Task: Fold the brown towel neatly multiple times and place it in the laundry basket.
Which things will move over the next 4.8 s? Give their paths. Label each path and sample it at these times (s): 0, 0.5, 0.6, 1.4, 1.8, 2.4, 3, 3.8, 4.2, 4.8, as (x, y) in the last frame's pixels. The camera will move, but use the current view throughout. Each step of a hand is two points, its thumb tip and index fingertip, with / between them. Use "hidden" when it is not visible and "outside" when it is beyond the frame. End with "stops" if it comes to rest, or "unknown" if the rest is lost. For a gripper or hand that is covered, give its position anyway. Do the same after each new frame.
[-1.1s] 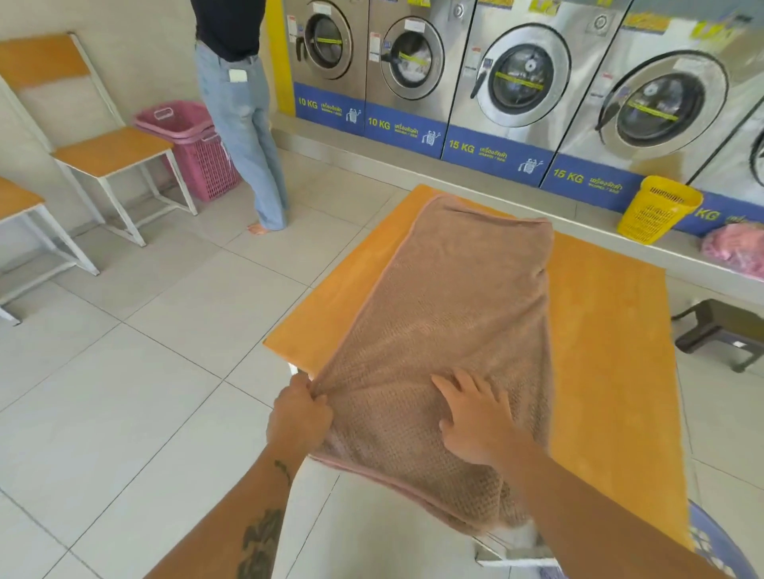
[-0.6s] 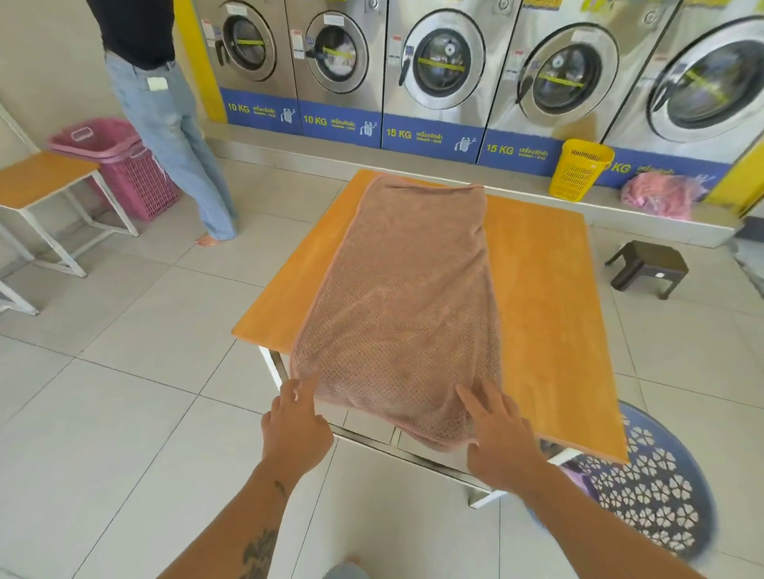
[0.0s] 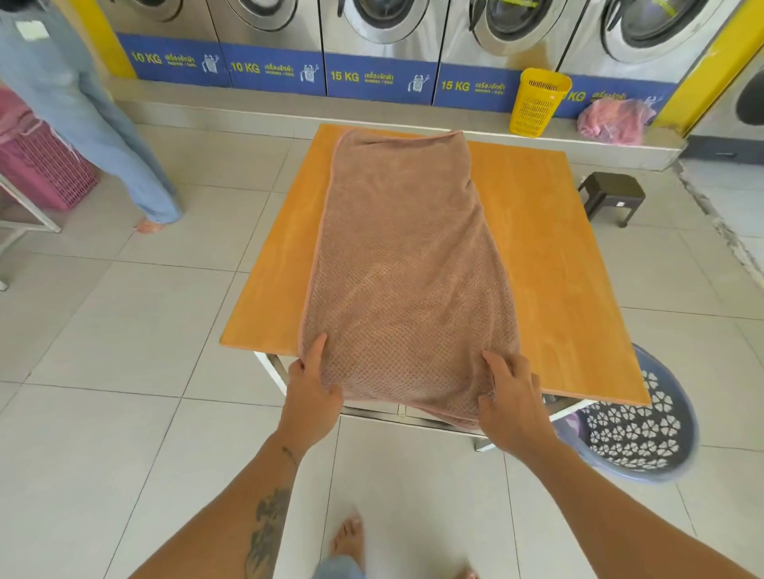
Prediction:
brown towel: (408, 275) (395, 280) (390, 268) (414, 214) (410, 215) (403, 206) (399, 161) (411, 190) (416, 163) (411, 182)
left hand: (334, 384)/(324, 330) (319, 335)/(327, 310) (306, 310)/(323, 299) (359, 252)/(354, 222) (359, 252)/(353, 233) (350, 272)/(369, 238) (333, 158)/(313, 124) (347, 158)/(350, 161) (354, 99)/(358, 96) (357, 142)/(345, 130)
right hand: (489, 401)/(487, 355) (487, 342)/(464, 327) (497, 309)/(476, 305) (474, 247)/(478, 212) (459, 259)/(458, 236) (469, 275)/(444, 243) (477, 161)/(488, 135) (462, 164)/(465, 160) (471, 117)/(476, 107) (447, 153)/(444, 137)

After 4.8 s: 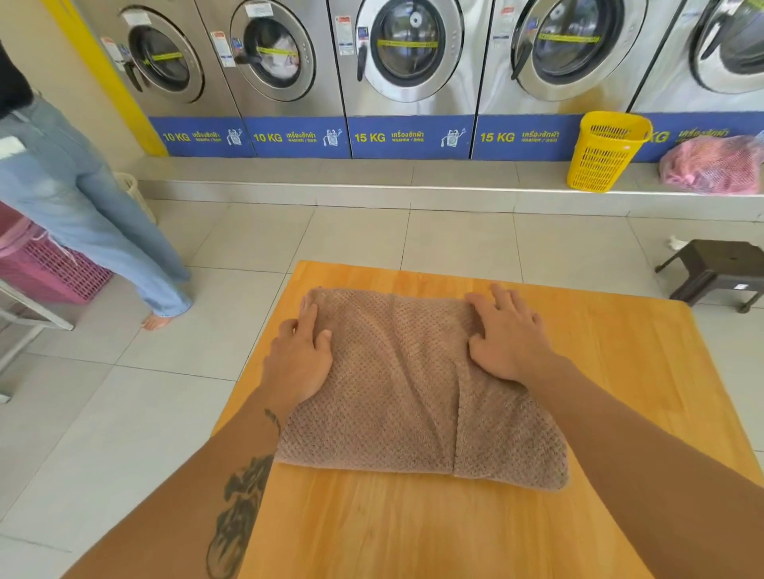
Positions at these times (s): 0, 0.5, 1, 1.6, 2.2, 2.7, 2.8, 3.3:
brown towel: (415, 388) (415, 491) outside outside outside outside outside outside
left hand: (326, 328)/(312, 301) (300, 453)/(289, 413) outside/(274, 505) outside outside outside outside outside
right hand: (477, 336)/(472, 299) (504, 506)/(506, 458) outside/(493, 558) outside unknown

